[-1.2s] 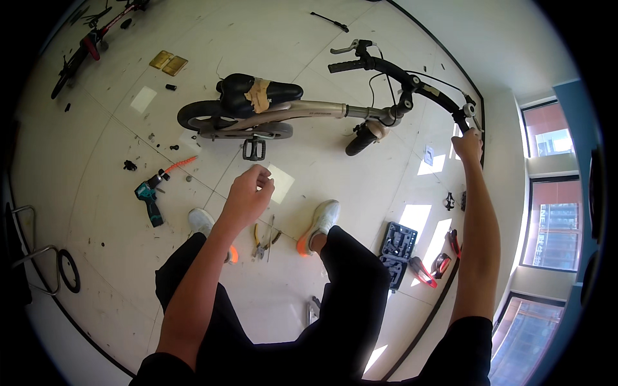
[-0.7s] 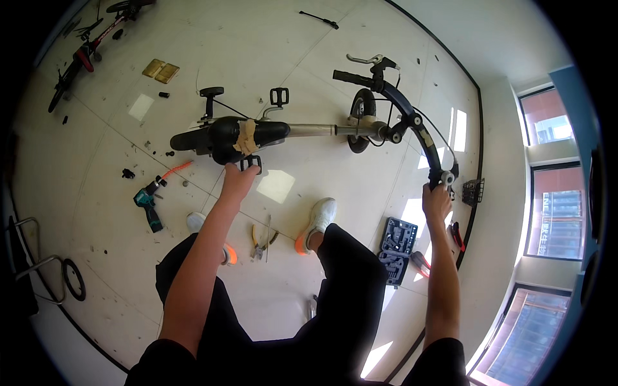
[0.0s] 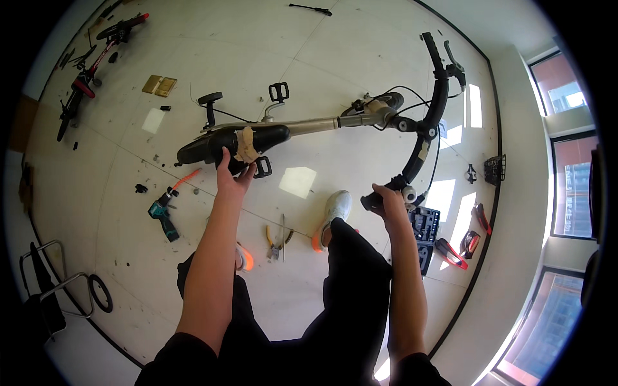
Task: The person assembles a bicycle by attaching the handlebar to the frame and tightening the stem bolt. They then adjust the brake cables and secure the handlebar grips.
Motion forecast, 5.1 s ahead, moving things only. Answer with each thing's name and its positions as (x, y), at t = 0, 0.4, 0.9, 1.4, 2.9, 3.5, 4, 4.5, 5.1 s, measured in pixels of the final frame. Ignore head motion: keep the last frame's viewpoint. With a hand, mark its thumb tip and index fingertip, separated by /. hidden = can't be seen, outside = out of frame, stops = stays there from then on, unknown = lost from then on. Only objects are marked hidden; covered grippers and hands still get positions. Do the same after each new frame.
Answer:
small silver bicycle with black handlebar: (326, 124) (321, 120) (243, 168) (196, 222) (219, 289) (227, 295) (224, 268) stops
left hand: (225, 148)/(237, 157) (215, 138)/(226, 139) (139, 215)/(154, 212) (133, 281)/(148, 274) (109, 365)/(111, 355) (150, 258)/(124, 245) (151, 224)/(145, 227) (154, 220)/(143, 223) (156, 179)/(147, 179)
right hand: (376, 186)/(377, 191) (377, 153)/(380, 160) (330, 181)/(343, 177) (280, 178)/(293, 161) (313, 256)/(320, 244) (307, 263)/(326, 260) (263, 309)/(262, 308) (235, 231)/(252, 217) (231, 265)/(247, 239)

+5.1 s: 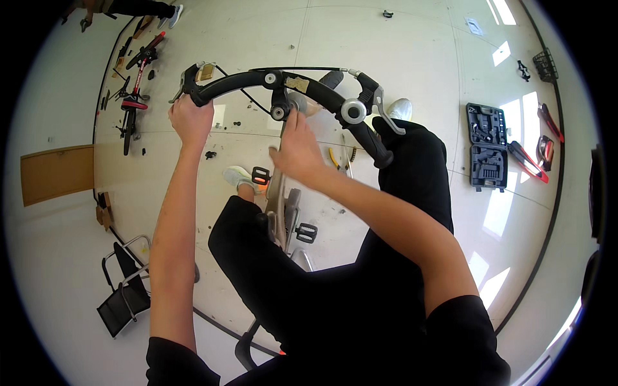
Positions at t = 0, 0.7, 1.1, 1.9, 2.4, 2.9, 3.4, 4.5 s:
small silver bicycle with black handlebar: (280, 164) (273, 155) (280, 142) (269, 135) (267, 136) (269, 139) (274, 133) (272, 141)
left hand: (206, 98)/(199, 101) (205, 69)/(200, 61) (198, 91)/(190, 84) (194, 78)/(188, 72) (200, 79)/(191, 76) (205, 79)/(197, 78) (200, 81)/(192, 81) (201, 83)/(193, 82)
right hand: (279, 148)/(288, 120) (387, 95)/(378, 96) (335, 96)/(339, 103) (292, 69)/(306, 76) (277, 41)/(294, 55) (321, 44)/(325, 53) (292, 67)/(286, 65) (370, 22)/(364, 21)

